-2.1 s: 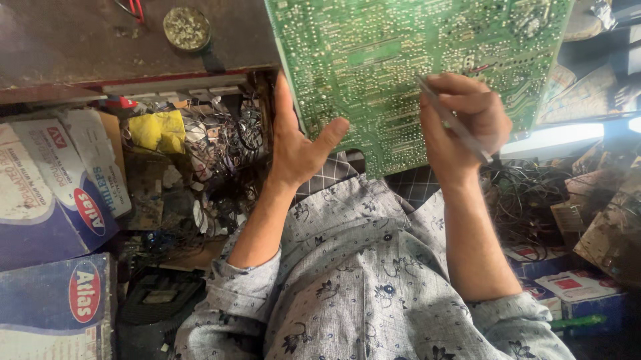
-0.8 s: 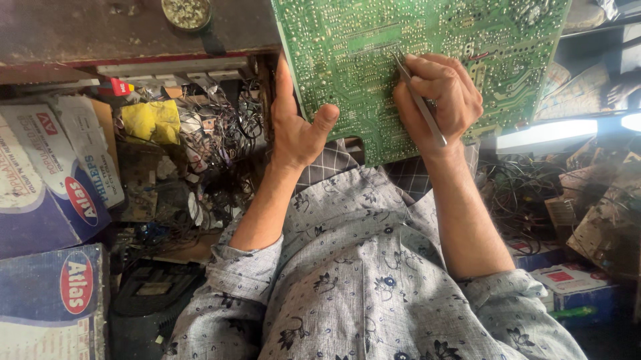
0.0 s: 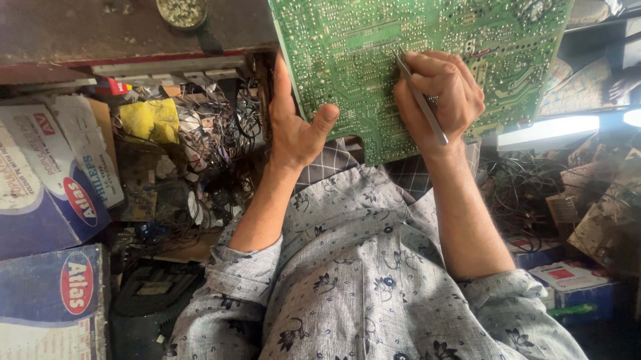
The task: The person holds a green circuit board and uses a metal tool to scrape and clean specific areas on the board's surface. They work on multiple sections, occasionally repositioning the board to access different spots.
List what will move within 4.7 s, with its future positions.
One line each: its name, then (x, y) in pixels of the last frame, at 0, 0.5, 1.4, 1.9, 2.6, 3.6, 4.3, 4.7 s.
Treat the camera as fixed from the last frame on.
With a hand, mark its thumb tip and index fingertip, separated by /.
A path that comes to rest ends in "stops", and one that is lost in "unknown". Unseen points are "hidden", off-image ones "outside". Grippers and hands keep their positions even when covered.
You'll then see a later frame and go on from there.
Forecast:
metal tweezers: (422, 100) (422, 100) (421, 95) (436, 144) (428, 124) (380, 65) (423, 143) (481, 142)
left hand: (342, 105)/(287, 19) (344, 103)/(288, 20) (336, 97)/(287, 22) (377, 156)/(396, 129) (409, 139)/(414, 129) (367, 89)/(372, 78) (371, 148)/(374, 134) (331, 100)/(326, 79)
right hand: (404, 54)/(412, 71) (405, 59)/(417, 76) (398, 47)/(409, 65) (404, 152)/(430, 116) outside outside (378, 152)/(379, 139) (451, 148)/(465, 132)

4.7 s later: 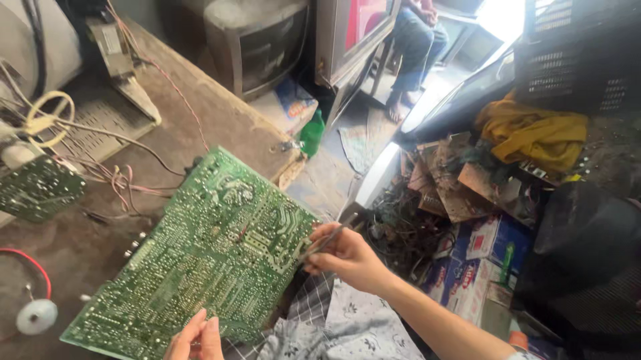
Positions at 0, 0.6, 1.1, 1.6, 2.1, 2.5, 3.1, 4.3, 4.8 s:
large green circuit board: (200, 262) (200, 262) (200, 262) (209, 253) (218, 252) (216, 252) (214, 254) (216, 251) (220, 249)
metal tweezers: (327, 238) (301, 270) (315, 246) (289, 250) (267, 260) (265, 269) (256, 273) (251, 269) (245, 260)
left hand: (214, 306)/(200, 296) (220, 322)/(203, 312) (252, 333)/(147, 346) (253, 334)/(144, 336) (270, 335)/(154, 320) (266, 333)/(149, 324) (257, 326)/(155, 320) (256, 323)/(165, 313) (259, 326)/(173, 313)
right hand: (315, 258)/(312, 241) (287, 294)/(286, 277) (299, 271)/(299, 255) (264, 263)/(272, 250) (241, 253)/(254, 251) (240, 262)/(253, 260) (227, 258)/(241, 265) (224, 258)/(239, 262) (223, 250)/(236, 254)

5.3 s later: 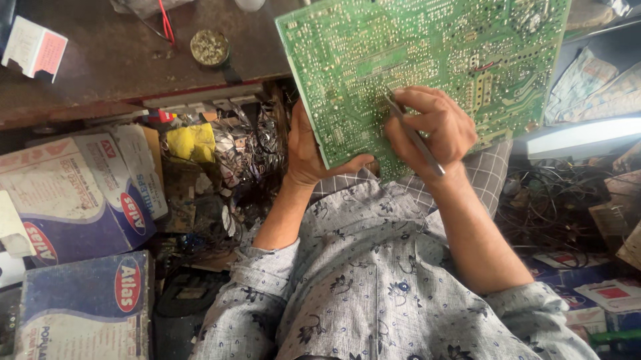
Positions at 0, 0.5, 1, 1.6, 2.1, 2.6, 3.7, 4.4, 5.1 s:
metal tweezers: (415, 135) (409, 127) (411, 127) (411, 124) (409, 125) (407, 119) (415, 120) (424, 121) (400, 133)
right hand: (400, 98)/(411, 114) (398, 92)/(408, 110) (398, 90)/(408, 109) (399, 91)/(410, 108) (395, 91)/(408, 108) (393, 92)/(408, 108) (403, 89)/(413, 106) (408, 88)/(421, 104) (385, 102)/(397, 117)

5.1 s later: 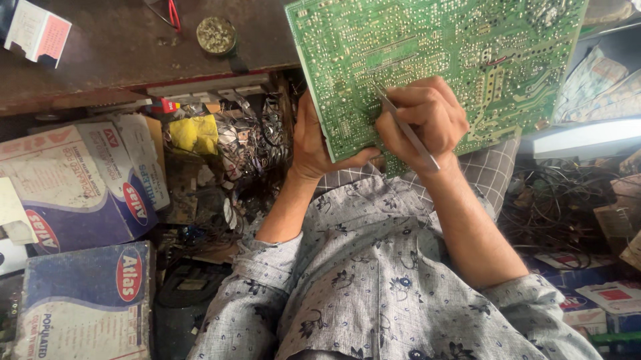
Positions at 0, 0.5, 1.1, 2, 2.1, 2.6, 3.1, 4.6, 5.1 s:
metal tweezers: (407, 128) (403, 122) (404, 120) (408, 117) (409, 116) (403, 118) (404, 117) (414, 124) (417, 116)
right hand: (392, 96)/(404, 112) (389, 92)/(402, 111) (389, 91)/(403, 111) (387, 91)/(406, 108) (386, 88)/(405, 107) (388, 89)/(401, 109) (395, 88)/(404, 109) (398, 89)/(411, 105) (402, 83)/(413, 99)

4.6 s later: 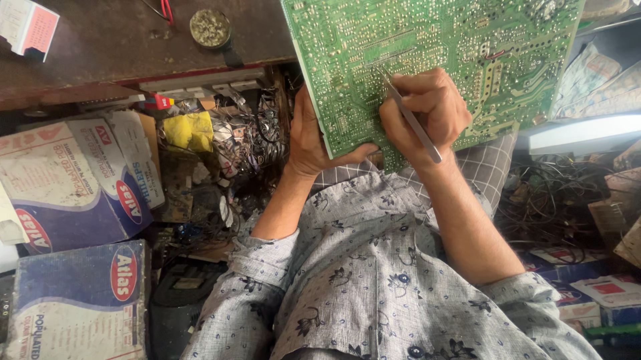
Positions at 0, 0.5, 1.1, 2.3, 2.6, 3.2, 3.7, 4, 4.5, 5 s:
large green circuit board: (436, 49) (435, 47) (433, 49) (437, 44) (452, 36) (444, 35) (438, 35) (434, 40) (408, 42) (398, 32)
metal tweezers: (412, 119) (415, 111) (415, 113) (568, 153) (573, 200) (450, 202) (448, 200) (462, 212) (471, 226) (553, 170)
left hand: (384, 150)/(326, 73) (384, 149)/(325, 71) (384, 149)/(325, 72) (388, 148)/(332, 64) (389, 131)/(335, 26) unknown
right hand: (395, 84)/(409, 100) (400, 78)/(411, 94) (398, 76)/(411, 96) (532, 113)/(542, 108) (540, 171)/(546, 167) (419, 195)/(417, 184) (418, 199)/(422, 185) (428, 208)/(434, 195) (448, 216)/(455, 201) (538, 161)/(521, 149)

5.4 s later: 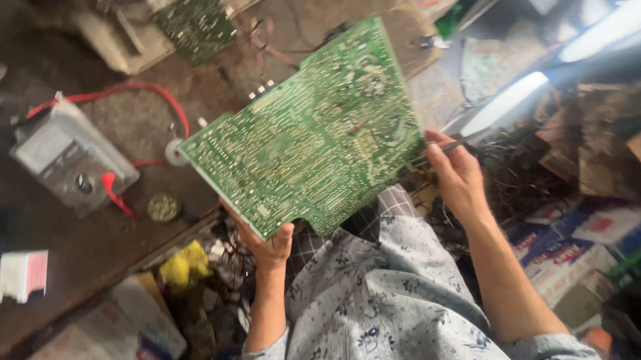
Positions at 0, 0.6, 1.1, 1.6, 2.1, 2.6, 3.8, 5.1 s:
large green circuit board: (311, 138) (287, 149) (273, 156) (253, 167) (284, 148) stops
metal tweezers: (441, 151) (442, 152) (445, 127) (406, 105) (400, 122) (391, 131) (401, 126) (396, 131)
left hand: (292, 222)/(219, 187) (231, 250)/(175, 219) (165, 303)/(158, 222) (116, 265)/(144, 224) (132, 248)/(133, 212) (142, 249)/(127, 220) (137, 251)/(136, 223) (144, 245)/(138, 217)
right hand: (435, 147)/(428, 135) (431, 154)/(418, 151) (422, 123)/(426, 118) (383, 102)/(396, 96) (379, 112)/(395, 115) (374, 117)/(388, 122) stops

